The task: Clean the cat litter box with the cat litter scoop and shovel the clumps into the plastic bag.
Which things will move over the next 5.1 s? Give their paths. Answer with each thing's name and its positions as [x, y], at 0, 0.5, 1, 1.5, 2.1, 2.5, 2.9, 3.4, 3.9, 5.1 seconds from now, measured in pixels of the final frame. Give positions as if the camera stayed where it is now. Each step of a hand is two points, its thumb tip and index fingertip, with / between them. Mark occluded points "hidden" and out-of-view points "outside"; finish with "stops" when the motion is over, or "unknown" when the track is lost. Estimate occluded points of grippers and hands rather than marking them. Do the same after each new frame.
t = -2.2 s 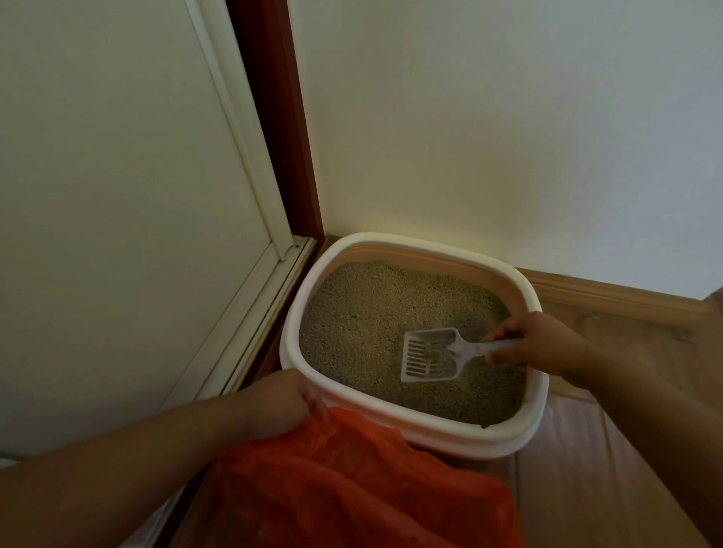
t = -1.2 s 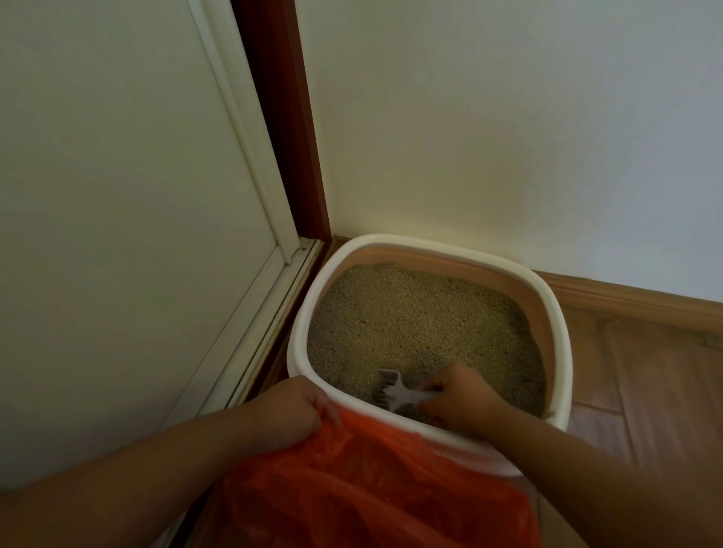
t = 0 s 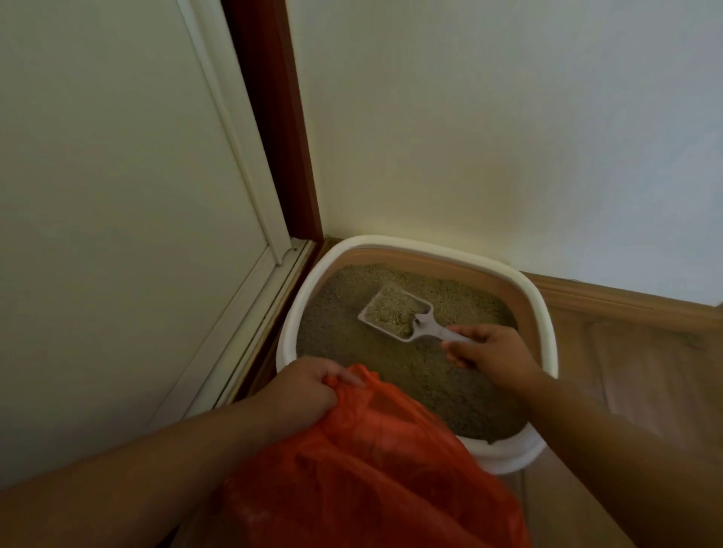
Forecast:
gray slotted litter scoop: [420, 323] [459, 330] [473, 341] [466, 336] [438, 424] [438, 446] [446, 434] [512, 356] [513, 379] [393, 349]
red plastic bag: [373, 472] [384, 483] [377, 487] [380, 483] [380, 500] [379, 496] [376, 492] [371, 495] [372, 494] [365, 475]
left hand: [324, 404]/[363, 391] [347, 404]/[385, 389] [336, 415]/[368, 376] [343, 400]/[352, 339] [326, 442]/[357, 340] [324, 442]/[359, 344] [325, 439]/[362, 348] [315, 430]/[361, 403] [317, 434]/[361, 411] [308, 438]/[352, 410]
right hand: [447, 347]/[447, 334] [494, 355]/[491, 338] [509, 366]/[504, 347] [506, 365]/[499, 345] [485, 418]/[463, 402] [474, 430]/[454, 419] [489, 422]/[466, 408] [538, 360]/[539, 356] [531, 377]/[540, 364] [411, 361]/[409, 357]

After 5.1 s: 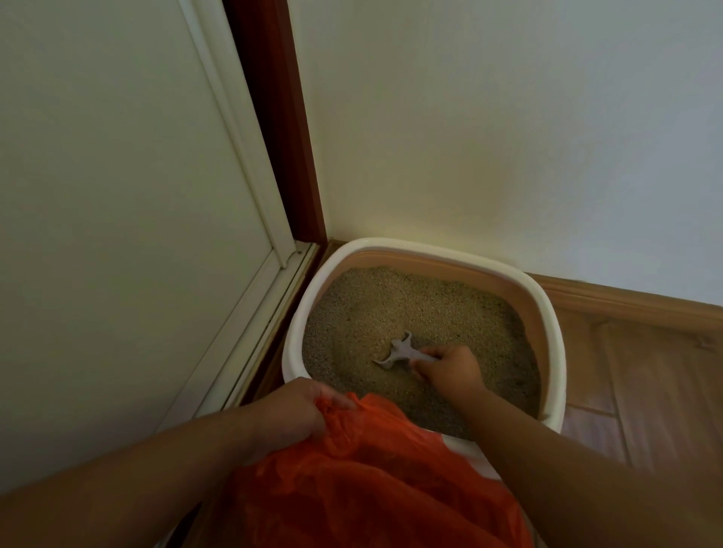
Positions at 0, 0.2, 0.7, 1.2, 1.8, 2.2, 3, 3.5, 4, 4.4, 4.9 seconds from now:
gray slotted litter scoop: [399, 351] [394, 344] [424, 343] [435, 343] [496, 314] [521, 317] [523, 347] [495, 324] [437, 307] [396, 295] [413, 293]
red plastic bag: [373, 480] [373, 481] [379, 486] [380, 489] [382, 491] [379, 489] [378, 486] [381, 466] [374, 442] [368, 430] [372, 445]
left hand: [315, 443]/[358, 414] [315, 437]/[357, 408] [325, 435]/[361, 402] [331, 432]/[368, 395] [343, 425]/[371, 373] [338, 425]/[369, 369] [345, 424]/[374, 374] [346, 426]/[373, 374] [337, 417]/[362, 365] [337, 418]/[356, 369] [338, 416]/[360, 364]
right hand: [417, 363]/[415, 360] [412, 363]/[413, 356] [452, 364]/[451, 351] [468, 365]/[465, 349] [532, 339]/[530, 326] [550, 330]/[552, 328] [536, 358]/[550, 363] [508, 331]/[518, 338] [448, 319]/[450, 314] [412, 313]/[410, 301] [438, 315]/[435, 301]

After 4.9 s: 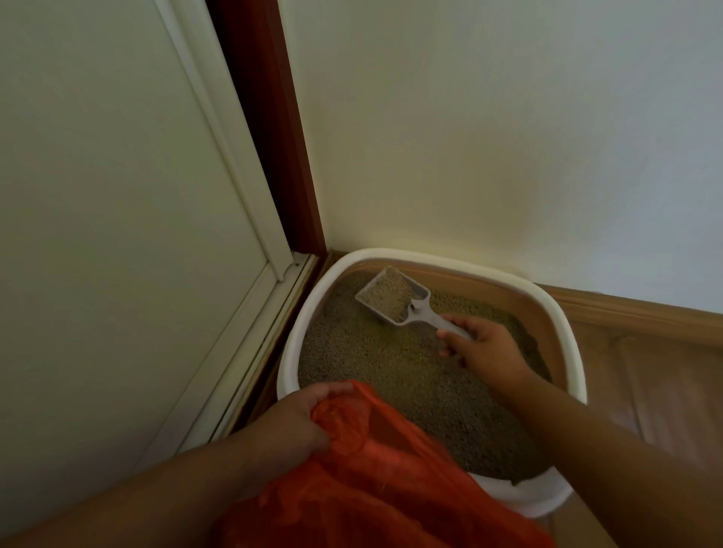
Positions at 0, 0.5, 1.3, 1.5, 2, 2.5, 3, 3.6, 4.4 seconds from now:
gray slotted litter scoop: [417, 308] [457, 343] [487, 355] [495, 348] [489, 408] [464, 492] [471, 465] [501, 369] [501, 404]
red plastic bag: [373, 484] [383, 516] [390, 531] [392, 529] [393, 540] outside [389, 546] [390, 539] [396, 537]
left hand: [335, 450]/[359, 390] [344, 452]/[371, 389] [344, 458]/[373, 374] [341, 458]/[371, 373] [328, 476]/[366, 355] [332, 491]/[381, 366] [328, 491]/[376, 368] [355, 454]/[385, 403] [371, 441]/[386, 376]
right hand: [444, 333]/[440, 317] [498, 367]/[487, 351] [534, 387]/[524, 369] [544, 382]/[532, 361] [554, 420]/[531, 399] [509, 485]/[486, 473] [532, 453]/[494, 437] [543, 405]/[535, 382] [531, 415]/[523, 404]

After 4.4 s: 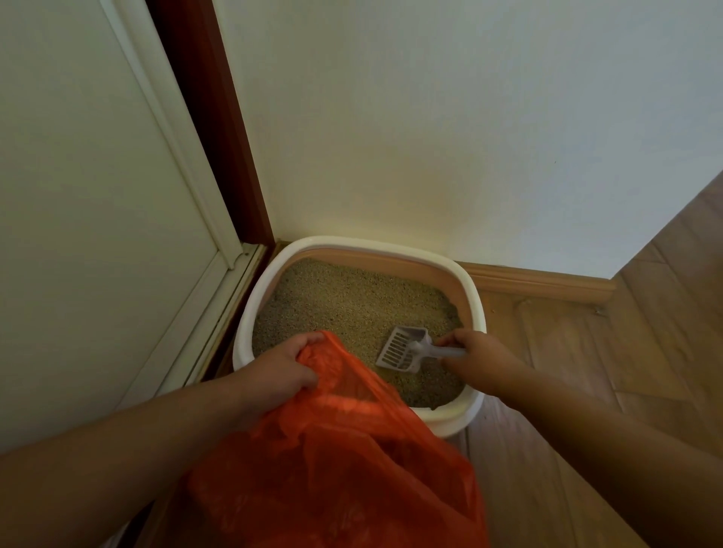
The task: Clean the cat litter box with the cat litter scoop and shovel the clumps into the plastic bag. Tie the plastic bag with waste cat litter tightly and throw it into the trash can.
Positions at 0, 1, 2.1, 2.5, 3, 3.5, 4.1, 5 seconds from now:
red plastic bag: [339, 454] [364, 452] [404, 387] [408, 384] [423, 393] [414, 402] [402, 373] [409, 335]
left hand: [316, 383]/[328, 334] [351, 348]/[373, 325] [349, 275]/[375, 213] [361, 271]/[406, 233] [436, 228]/[419, 233] [478, 293]/[468, 268] [396, 198]/[407, 205] [459, 193]/[469, 204]
right hand: [443, 355]/[437, 348] [408, 367]/[408, 364] [484, 329]/[484, 324] [484, 258]/[461, 233] [505, 376]/[502, 363] [470, 243]/[446, 214] [464, 337]/[415, 189] [440, 209]/[428, 170]

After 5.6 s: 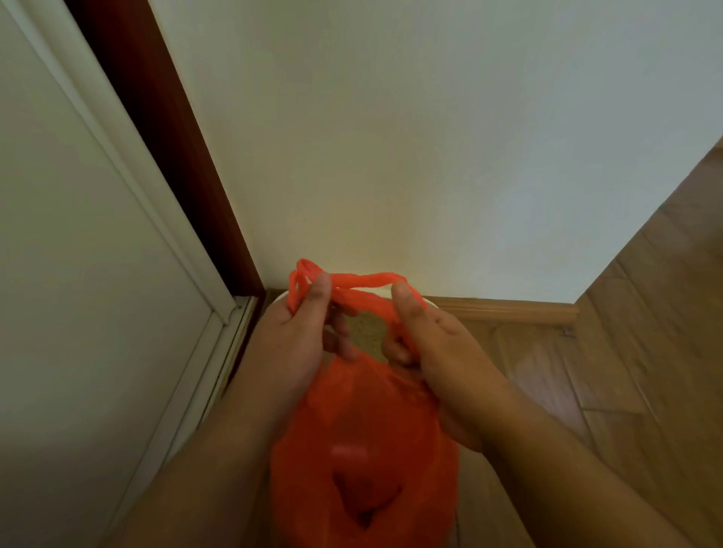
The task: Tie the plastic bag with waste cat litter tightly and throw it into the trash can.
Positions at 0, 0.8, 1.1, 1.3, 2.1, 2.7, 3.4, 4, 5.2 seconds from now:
red plastic bag: [365, 435] [392, 429] [389, 418] [383, 415] [388, 449] [385, 442] [392, 447] [382, 440] [380, 434]
left hand: [326, 264]/[356, 310] [392, 324]/[411, 338] [317, 267]/[343, 325] [310, 278]/[333, 294] [380, 299]/[405, 332] [407, 323]/[337, 293] [405, 329]/[416, 322] [377, 299]/[372, 306] [365, 291]/[381, 297]
right hand: [386, 292]/[379, 335] [437, 269]/[419, 280] [437, 295]/[441, 300] [438, 350]/[408, 323] [404, 326]/[400, 345] [418, 289]/[399, 302] [409, 298]/[405, 303] [390, 339]/[373, 304] [410, 289]/[382, 305]

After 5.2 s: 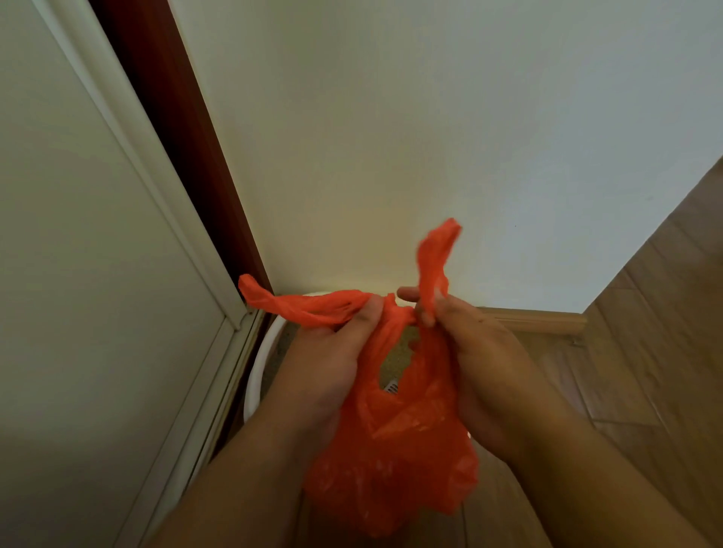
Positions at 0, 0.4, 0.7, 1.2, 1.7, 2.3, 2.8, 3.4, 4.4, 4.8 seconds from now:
red plastic bag: [393, 435] [391, 430] [376, 435] [386, 446] [381, 438] [383, 456] [385, 439] [383, 443] [390, 439] [393, 450]
left hand: [378, 297]/[394, 303] [350, 300]/[378, 308] [306, 314]/[318, 319] [323, 312]/[350, 314] [323, 306]/[339, 325] [413, 345]/[409, 295] [412, 331]/[400, 294] [403, 337]/[421, 330] [399, 342]/[416, 318] [414, 347]/[403, 355]
right hand: [421, 295]/[394, 310] [442, 307]/[449, 327] [482, 318]/[493, 330] [458, 306]/[439, 312] [472, 312]/[463, 328] [400, 321]/[383, 335] [428, 317]/[406, 301] [425, 322]/[413, 310] [438, 315]/[418, 311] [439, 304]/[415, 305]

